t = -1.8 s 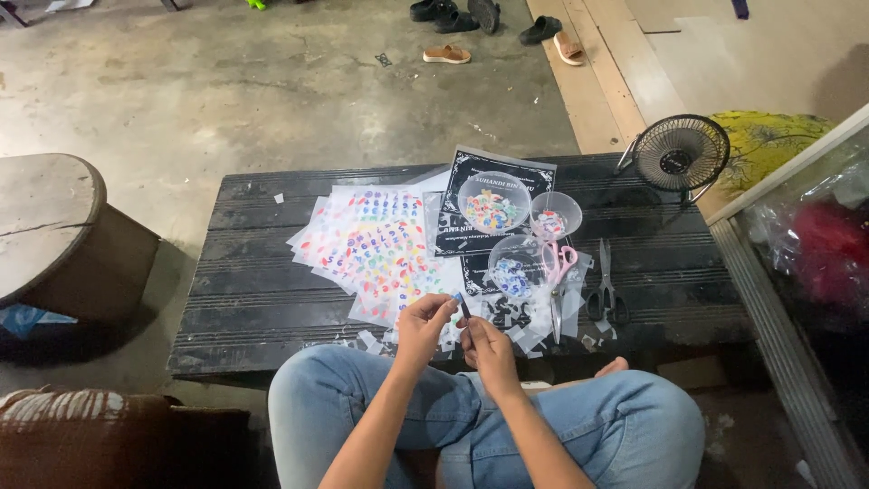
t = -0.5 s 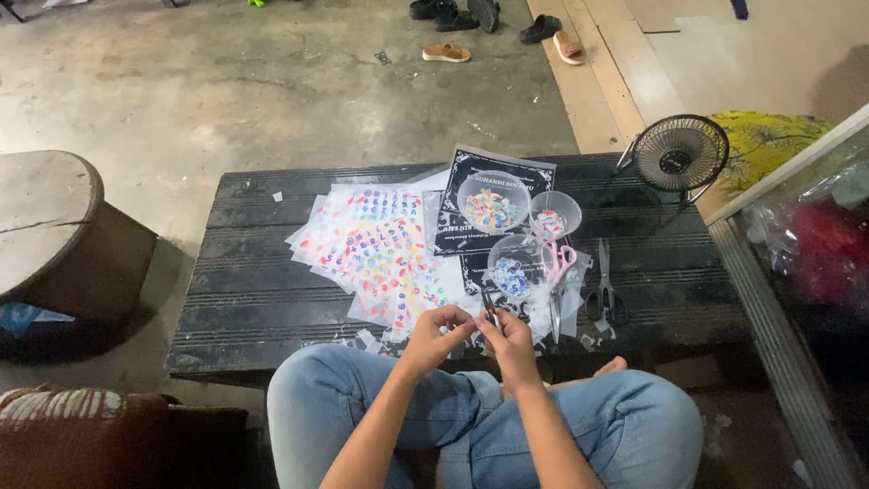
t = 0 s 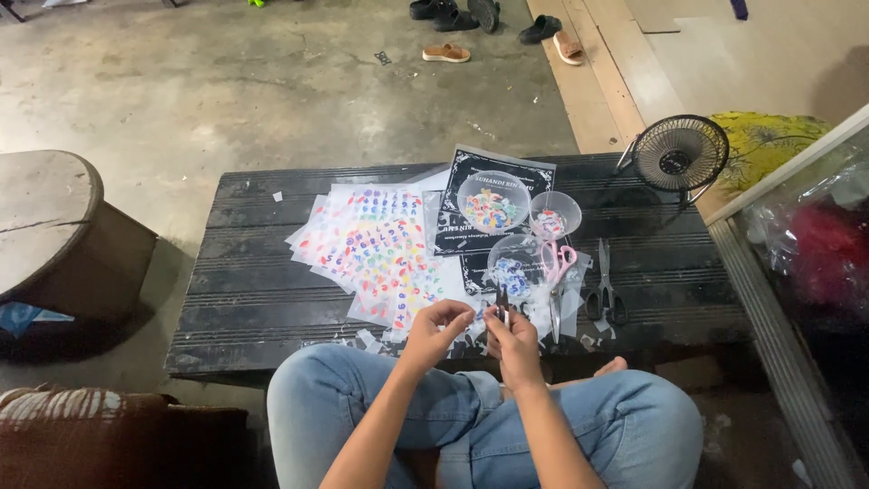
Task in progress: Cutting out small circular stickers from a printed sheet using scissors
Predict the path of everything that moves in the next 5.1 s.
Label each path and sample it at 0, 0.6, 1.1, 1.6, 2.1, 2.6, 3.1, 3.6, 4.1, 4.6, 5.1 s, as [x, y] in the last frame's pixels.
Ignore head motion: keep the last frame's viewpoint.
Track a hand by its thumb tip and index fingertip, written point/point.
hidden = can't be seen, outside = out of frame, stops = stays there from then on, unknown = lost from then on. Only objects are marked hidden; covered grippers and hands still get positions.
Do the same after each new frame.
small black thread snips: [504, 308] [486, 316] [473, 312] stops
small blue sticker: [478, 315] [459, 296] [462, 295] [461, 296] [462, 296] [461, 297] [458, 302] stops
left hand: [467, 317]/[473, 316] [452, 304]/[456, 304] [452, 304]/[456, 302] [452, 303]/[456, 301] [453, 303]/[457, 301] [452, 303]/[457, 302] [450, 304]/[456, 306] [452, 307]/[459, 308] stops
right hand: [486, 314]/[487, 319] [494, 308]/[472, 303] [477, 318]/[461, 313] [478, 319]/[464, 308] [478, 319]/[465, 310] [478, 320]/[464, 313] [480, 322]/[466, 316] [483, 323]/[471, 315] [486, 325]/[475, 319] [483, 325]/[472, 317] [479, 322]/[466, 314]

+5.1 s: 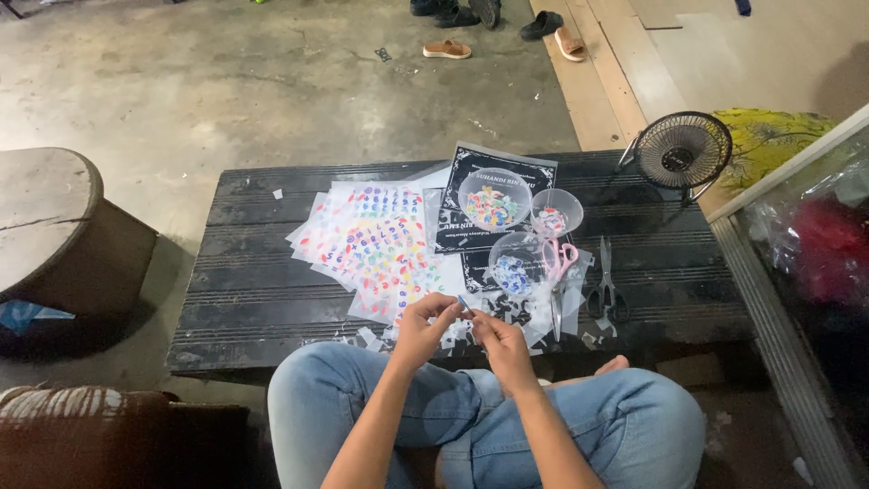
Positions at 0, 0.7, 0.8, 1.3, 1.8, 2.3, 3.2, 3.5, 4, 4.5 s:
small black thread snips: [470, 311] [468, 308] [468, 308] [471, 310] [491, 306] [495, 308] [471, 311] [472, 312] [486, 306] [488, 313]
small blue sticker: [462, 303] [466, 311] [468, 312] [470, 312] [472, 312] [478, 317] [462, 303] [461, 302] [462, 305] [476, 317]
left hand: [456, 308]/[462, 307] [461, 312]/[467, 311] [463, 313]/[468, 313] [465, 315]/[470, 316] [468, 314]/[473, 315] [471, 321]/[476, 321] [453, 306]/[458, 307] [454, 307]/[458, 309] [455, 309]/[459, 310] [467, 317]/[472, 323]
right hand: [479, 320]/[466, 312] [476, 322]/[463, 309] [478, 321]/[461, 310] [475, 320]/[462, 308] [499, 307]/[477, 313] [483, 317]/[478, 321] [481, 309]/[468, 336] [481, 316]/[465, 330] [497, 311]/[472, 319] [474, 324]/[473, 326]

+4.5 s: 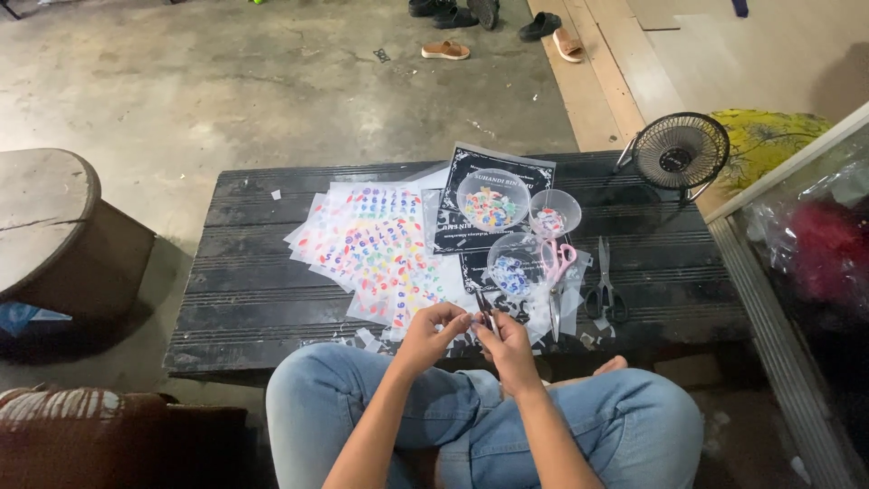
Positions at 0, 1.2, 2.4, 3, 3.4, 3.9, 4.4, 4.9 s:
small blue sticker: [475, 316] [478, 314] [457, 306] stops
left hand: [466, 317]/[472, 323] [470, 317]/[476, 319] [451, 314]/[456, 314] stops

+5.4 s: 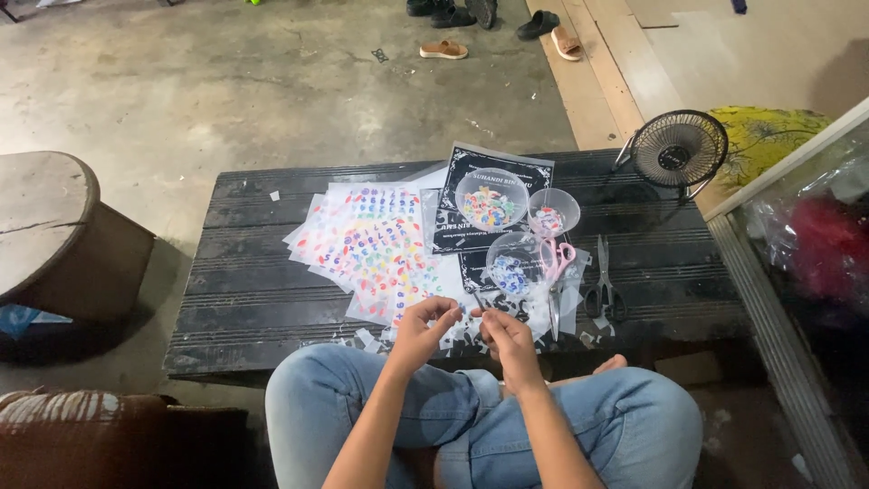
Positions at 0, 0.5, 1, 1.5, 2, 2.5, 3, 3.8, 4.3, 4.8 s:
small black thread snips: [483, 306] [488, 312] [534, 271] [536, 261] [536, 252] [563, 273] [554, 285] [550, 292] [540, 289] [512, 305]
small blue sticker: [460, 307] [473, 315] [516, 277] hidden hidden hidden hidden hidden hidden hidden
translucent sticker sheet piece with blue print: hidden hidden hidden hidden hidden hidden hidden [429, 293] [475, 303] [489, 310]
left hand: [456, 313]/[461, 312] [466, 322]/[469, 317] [467, 322]/[470, 319] [481, 376]/[469, 367] [461, 352]/[457, 337] [439, 323]/[435, 312] [434, 315]/[436, 314] [438, 302]/[433, 296] [477, 307]/[470, 306] [491, 326]/[485, 324]
right hand: [485, 315]/[472, 312] [474, 322]/[474, 324] [517, 273]/[520, 275] [528, 271]/[530, 276] [533, 257]/[541, 256] [556, 276]/[561, 272] [547, 287]/[555, 283] [546, 298]/[552, 293] [525, 291]/[531, 285] [503, 317]/[499, 320]

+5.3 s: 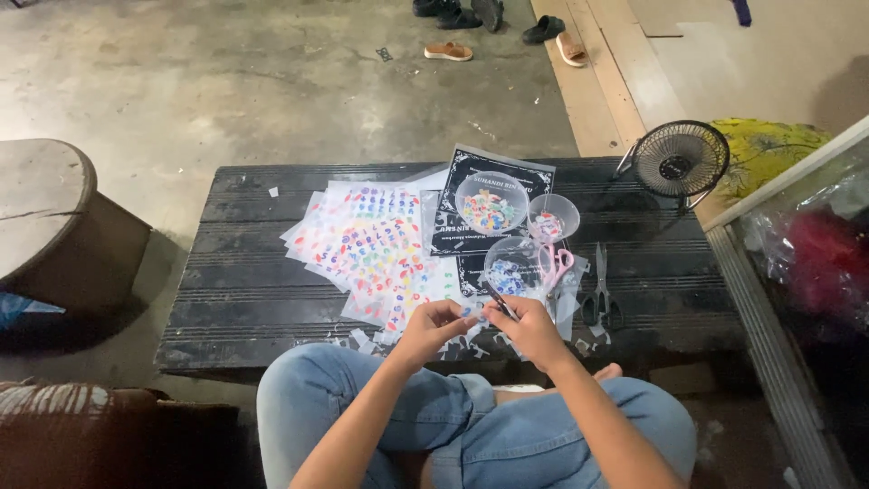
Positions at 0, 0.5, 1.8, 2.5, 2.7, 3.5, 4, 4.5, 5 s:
small black thread snips: [500, 302] [502, 296] [470, 317] [471, 325] [467, 327] stops
translucent sticker sheet piece with blue print: [474, 311] [471, 305] [444, 283] [447, 281] [447, 281] [458, 291] stops
left hand: [470, 325]/[469, 325] [458, 307]/[458, 303] [439, 291]/[437, 289] [435, 290]/[436, 288] [435, 290]/[434, 289] [448, 299]/[449, 299] stops
right hand: [488, 309]/[484, 319] [490, 301]/[491, 313] [466, 328]/[464, 324] [469, 323]/[459, 314] [462, 331]/[456, 319] [460, 336]/[456, 328] stops

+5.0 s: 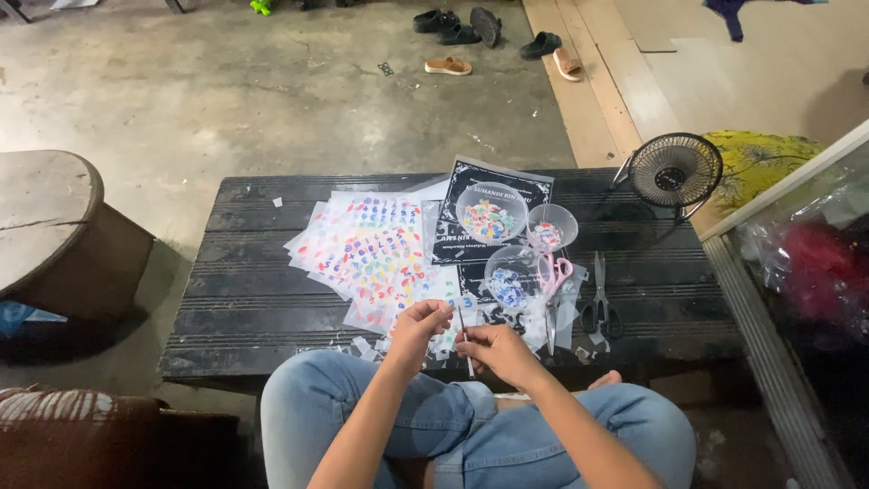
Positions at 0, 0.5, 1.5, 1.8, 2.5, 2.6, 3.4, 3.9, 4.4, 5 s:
small black thread snips: [466, 340] [467, 340] [469, 338] [468, 340] [485, 320] [486, 322] [493, 310] [497, 310] [500, 310] [473, 324]
translucent sticker sheet piece with blue print: [456, 304] [457, 306] [457, 308] [456, 311] [453, 305] [454, 306] [472, 318] [474, 316] [475, 317] [456, 305]
left hand: [448, 308]/[449, 311] [449, 310]/[450, 313] [454, 314]/[455, 316] [453, 314]/[454, 317] [447, 308]/[449, 308] [447, 308]/[450, 308] [468, 328]/[468, 329] [467, 327]/[468, 325] [469, 330]/[471, 328] [451, 314]/[453, 311]
right hand: [460, 347]/[456, 338] [461, 346]/[455, 337] [463, 343]/[458, 336] [463, 348]/[458, 339] [477, 322]/[473, 317] [479, 320]/[473, 317] [477, 321]/[477, 329] [480, 321]/[480, 329] [482, 320]/[482, 326] [481, 319]/[462, 322]

